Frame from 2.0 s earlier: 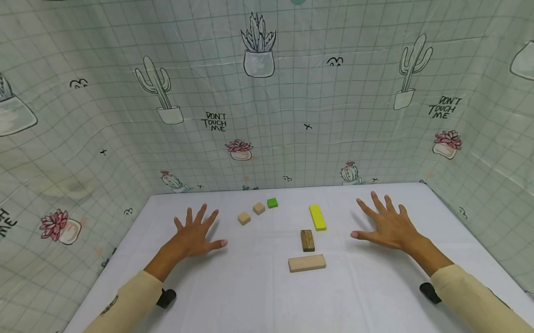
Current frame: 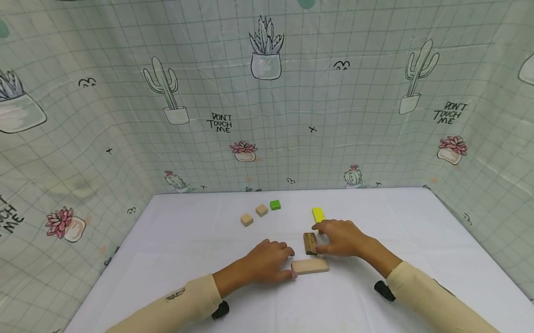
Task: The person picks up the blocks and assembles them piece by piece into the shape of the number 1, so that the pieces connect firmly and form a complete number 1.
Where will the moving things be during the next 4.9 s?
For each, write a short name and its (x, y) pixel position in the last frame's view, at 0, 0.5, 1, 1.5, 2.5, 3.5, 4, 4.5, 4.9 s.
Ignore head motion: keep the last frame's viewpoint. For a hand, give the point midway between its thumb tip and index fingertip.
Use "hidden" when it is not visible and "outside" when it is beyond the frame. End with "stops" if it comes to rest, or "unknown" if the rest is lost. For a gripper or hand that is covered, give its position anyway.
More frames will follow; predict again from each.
long light wooden block: (310, 266) (310, 267) (309, 267) (304, 269) (294, 274) stops
left hand: (296, 262) (298, 266) (297, 267) (292, 270) (281, 275) stops

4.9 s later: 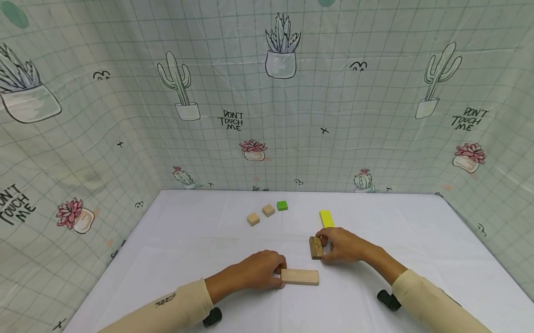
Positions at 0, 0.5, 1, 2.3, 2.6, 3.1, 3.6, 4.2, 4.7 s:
dark brown wooden block: (316, 248) (315, 248) (313, 250) (304, 254) stops
right hand: (320, 247) (319, 249) (318, 250) (308, 253) (308, 254) (308, 254) (307, 253) stops

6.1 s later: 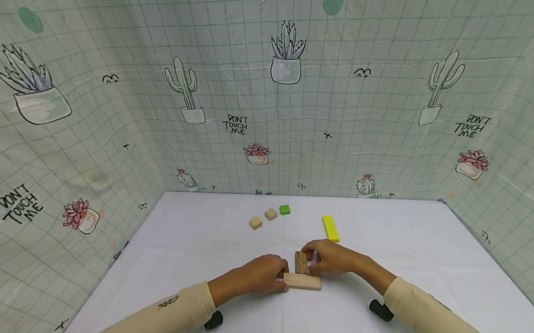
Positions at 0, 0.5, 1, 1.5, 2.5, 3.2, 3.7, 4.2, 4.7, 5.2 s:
right hand: (305, 261) (304, 260) (305, 260) (313, 255) (331, 242) (337, 235) (336, 232) (335, 229) stops

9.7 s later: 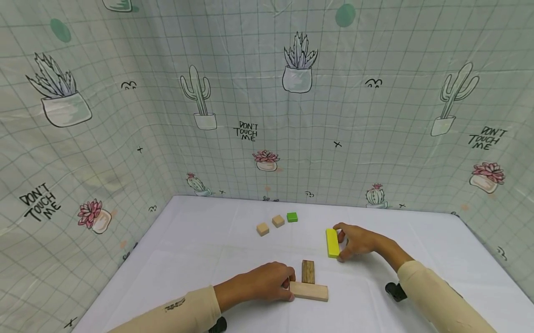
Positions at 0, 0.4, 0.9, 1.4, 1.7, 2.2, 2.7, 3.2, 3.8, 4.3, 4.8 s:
long yellow block: (333, 242) (332, 243) (330, 244) (327, 245) (325, 246) (322, 246) (321, 246) (321, 246) (318, 246) stops
right hand: (336, 243) (335, 243) (333, 244) (330, 245) (328, 245) (325, 246) (324, 246) (325, 247) (321, 246) stops

